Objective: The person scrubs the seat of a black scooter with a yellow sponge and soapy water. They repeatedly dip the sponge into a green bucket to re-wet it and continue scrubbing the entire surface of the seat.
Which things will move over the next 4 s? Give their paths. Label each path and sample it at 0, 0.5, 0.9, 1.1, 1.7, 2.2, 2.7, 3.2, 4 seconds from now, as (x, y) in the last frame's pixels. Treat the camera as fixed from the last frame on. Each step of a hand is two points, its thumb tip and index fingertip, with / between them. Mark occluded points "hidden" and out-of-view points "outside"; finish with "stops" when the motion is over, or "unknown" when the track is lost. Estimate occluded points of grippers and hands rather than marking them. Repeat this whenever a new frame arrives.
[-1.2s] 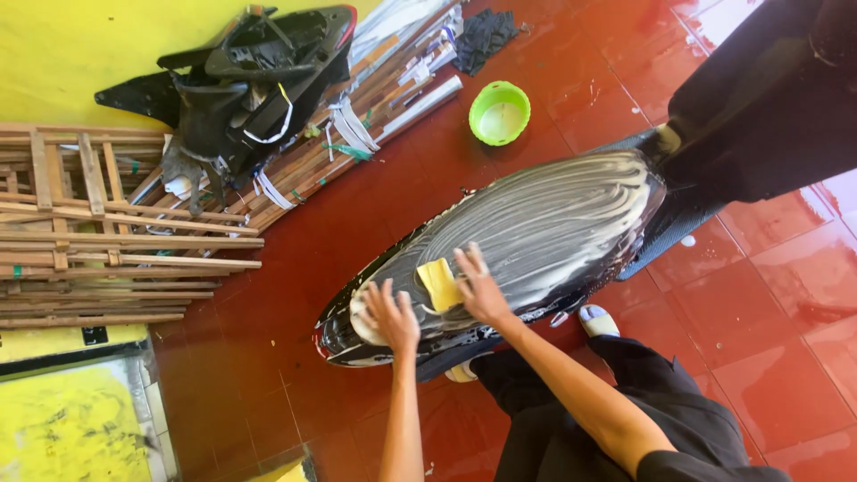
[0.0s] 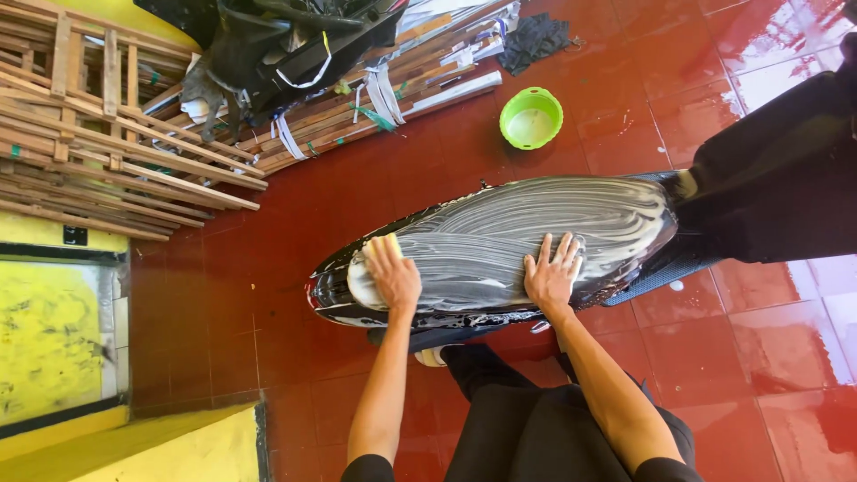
yellow sponge: (384, 250) (509, 261) (386, 257) (370, 257) (535, 258) (436, 267) (600, 219) (563, 216) (638, 216)
left hand: (402, 257)/(386, 234) (523, 276)/(520, 249) (402, 265)/(389, 241) (391, 261)/(372, 241) (544, 278)/(553, 243) (407, 271)/(406, 245) (403, 270)/(399, 246) stops
right hand: (527, 254)/(549, 233) (530, 254)/(550, 231) (536, 256)/(549, 233) (539, 257)/(548, 233) (550, 262)/(552, 237) (424, 282)/(421, 256) (582, 233)/(583, 209) (546, 220)/(558, 205) (618, 228)/(624, 205)

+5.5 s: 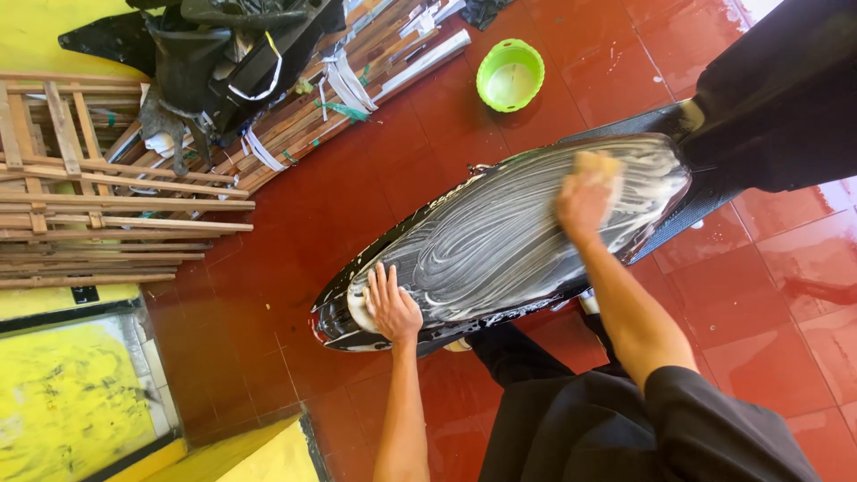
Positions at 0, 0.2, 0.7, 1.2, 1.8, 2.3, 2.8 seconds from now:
yellow sponge: (597, 170) (464, 207) (500, 235) (622, 234) (634, 249) (638, 191) (463, 268)
right hand: (564, 176)/(584, 151) (453, 221)/(449, 200) (500, 252)/(494, 233) (604, 228)/(640, 227) (630, 247)/(645, 245) (617, 199)/(629, 181) (456, 290)/(446, 268)

